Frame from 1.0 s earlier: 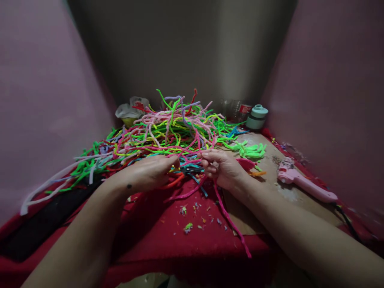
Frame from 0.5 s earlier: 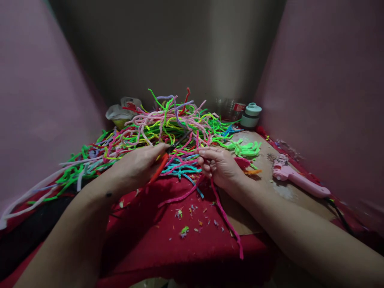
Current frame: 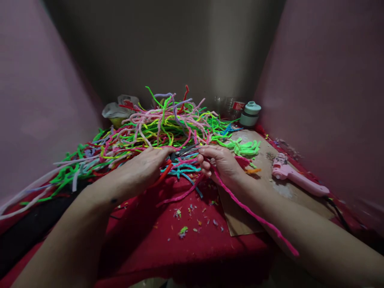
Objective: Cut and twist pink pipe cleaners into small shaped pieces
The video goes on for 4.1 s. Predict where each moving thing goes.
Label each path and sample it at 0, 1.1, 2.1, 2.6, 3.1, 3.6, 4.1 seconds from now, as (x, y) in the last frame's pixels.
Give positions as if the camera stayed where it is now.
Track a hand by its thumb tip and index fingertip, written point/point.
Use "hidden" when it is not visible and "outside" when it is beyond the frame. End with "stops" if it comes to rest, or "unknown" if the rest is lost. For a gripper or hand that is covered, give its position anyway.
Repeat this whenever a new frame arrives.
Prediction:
scissors with red and yellow handles: (171, 158) (179, 159) (174, 175) (172, 179) stops
hot pink pipe cleaner: (221, 183) (222, 185) (222, 181) (210, 186) (182, 170) (185, 161) (183, 164)
left hand: (164, 167)/(176, 152) (171, 165)/(174, 160) (169, 179)/(172, 181) (178, 144)/(180, 152) (148, 132)/(152, 135) (185, 157)/(182, 161) (187, 155)/(177, 166)
right hand: (200, 151)/(201, 152) (202, 153)/(210, 157) (202, 144)/(203, 148) (184, 167)/(185, 172) (181, 174)/(178, 179) (187, 166)/(180, 171) (183, 169)/(185, 177)

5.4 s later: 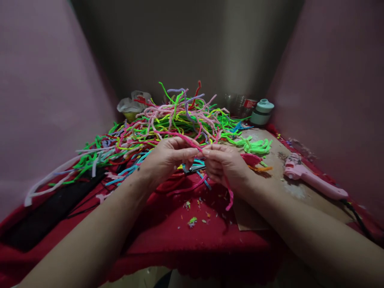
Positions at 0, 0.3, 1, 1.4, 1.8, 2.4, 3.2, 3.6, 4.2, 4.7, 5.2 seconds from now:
hot pink pipe cleaner: (202, 150) (200, 151) (200, 152) (196, 156) (195, 155) (196, 154) (196, 156) (194, 155) (192, 156) (197, 155) (198, 155)
left hand: (200, 152)/(198, 150) (204, 152)/(198, 157) (202, 153)/(200, 153) (203, 152)/(191, 159) (197, 148)/(189, 158) (199, 152)/(190, 157) (197, 145)/(192, 151) (192, 145)/(188, 150) (184, 138)/(178, 145) (200, 151)/(194, 153) (201, 154)/(192, 157)
right hand: (203, 152)/(204, 157) (201, 156)/(202, 161) (202, 157)/(202, 161) (199, 161)/(203, 170) (199, 160)/(198, 163) (197, 161)/(200, 164) (197, 160)/(193, 162) (197, 162)/(193, 165) (197, 163)/(192, 166) (197, 160)/(193, 161) (197, 161)/(198, 165)

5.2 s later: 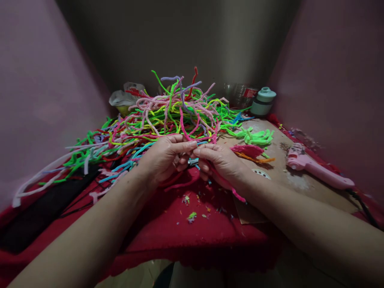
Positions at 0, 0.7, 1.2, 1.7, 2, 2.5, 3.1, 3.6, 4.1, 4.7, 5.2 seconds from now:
scissors with red and yellow handles: (189, 162) (183, 163) (178, 160) (176, 151) (174, 145) (176, 146) (176, 146) (177, 145) (178, 146) (179, 164) (176, 168)
hot pink pipe cleaner: (196, 147) (198, 145) (208, 140) (209, 139) (209, 138) (209, 137) (209, 137) (209, 137) (211, 136) (208, 135) (177, 141)
left hand: (199, 146)/(189, 149) (184, 160)/(176, 162) (171, 167)/(167, 169) unknown
right hand: (195, 153)/(196, 158) (198, 148)/(194, 152) (207, 140)/(202, 143) (209, 139)/(205, 141) (207, 141)/(204, 143) (206, 143)/(211, 150) (207, 142)/(212, 151) (207, 142)/(210, 147) (207, 142)/(211, 149) (206, 135)/(206, 139) (191, 160)/(189, 165)

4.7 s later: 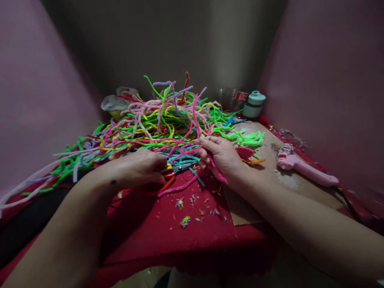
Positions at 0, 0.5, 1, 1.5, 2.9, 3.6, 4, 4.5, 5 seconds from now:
scissors with red and yellow handles: (172, 169) (168, 173) (168, 173) (168, 173) (168, 173) (168, 173) (168, 173) (173, 171) (158, 144)
hot pink pipe cleaner: (200, 138) (169, 146) (158, 148) (175, 143) (182, 143) (181, 141) (182, 142) (190, 142) (196, 134)
left hand: (165, 175)/(162, 175) (165, 128)/(168, 135) (144, 121)/(146, 124) (182, 149)/(182, 151) (191, 150)/(187, 153) (190, 146)/(184, 154) (190, 150)/(186, 155) (165, 174)/(165, 175) (157, 152)/(161, 147)
right hand: (198, 139)/(198, 142) (183, 164)/(181, 169) (178, 173)/(181, 177) (184, 161)/(180, 167) (189, 156)/(186, 161) (188, 154)/(188, 159) (191, 153)/(189, 159) (193, 145)/(190, 151) (199, 139)/(195, 143)

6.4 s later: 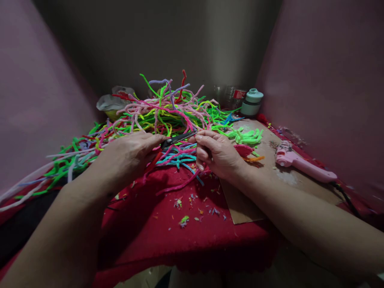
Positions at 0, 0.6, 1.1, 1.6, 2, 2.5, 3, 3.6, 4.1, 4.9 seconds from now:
scissors with red and yellow handles: (163, 146) (168, 145) (167, 145) (169, 146) (170, 147) (162, 133) (164, 128) (161, 127) (173, 139) (178, 147)
hot pink pipe cleaner: (192, 127) (195, 127) (194, 127) (195, 127) (197, 128) (191, 134) (178, 140) (177, 138) (195, 135) (197, 130)
left hand: (159, 149)/(164, 144) (161, 148)/(170, 144) (158, 150)/(169, 142) (163, 148)/(170, 142) (163, 150)/(171, 143) (179, 146)/(175, 137) (187, 142)/(177, 136) (184, 139)/(178, 134) (176, 154)/(181, 144) (169, 155)/(176, 143)
right hand: (196, 137)/(192, 140) (199, 135)/(198, 140) (197, 136)/(197, 140) (197, 136)/(199, 139) (197, 135)/(198, 140) (192, 141)/(192, 148) (185, 154)/(187, 158) (188, 150)/(189, 151) (197, 139)/(200, 143) (203, 136)/(204, 139)

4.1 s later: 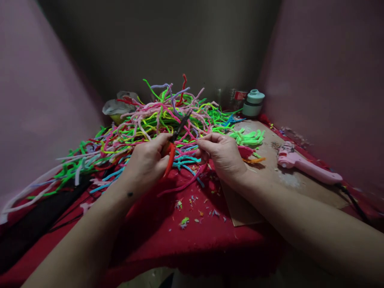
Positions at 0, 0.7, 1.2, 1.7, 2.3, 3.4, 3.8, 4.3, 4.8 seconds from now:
scissors with red and yellow handles: (173, 142) (178, 149) (179, 150) (174, 170) (169, 172) stops
hot pink pipe cleaner: (194, 138) (197, 132) (197, 133) (200, 132) (168, 125) (172, 126) (179, 128) (181, 135) (182, 131)
left hand: (176, 156)/(181, 146) (170, 157)/(176, 145) (172, 158)/(177, 147) (167, 176)/(170, 174) (165, 113)/(166, 117) (167, 116)/(166, 119) (177, 118)/(177, 123) (183, 120)/(185, 124) (182, 131)/(182, 132)
right hand: (197, 141)/(199, 145) (202, 138)/(204, 141) (202, 138)/(203, 140) (205, 131)/(206, 135) (196, 140)/(199, 149) (194, 127)/(191, 128) (193, 123)/(192, 118) (182, 140)/(181, 142) (192, 121)/(189, 119)

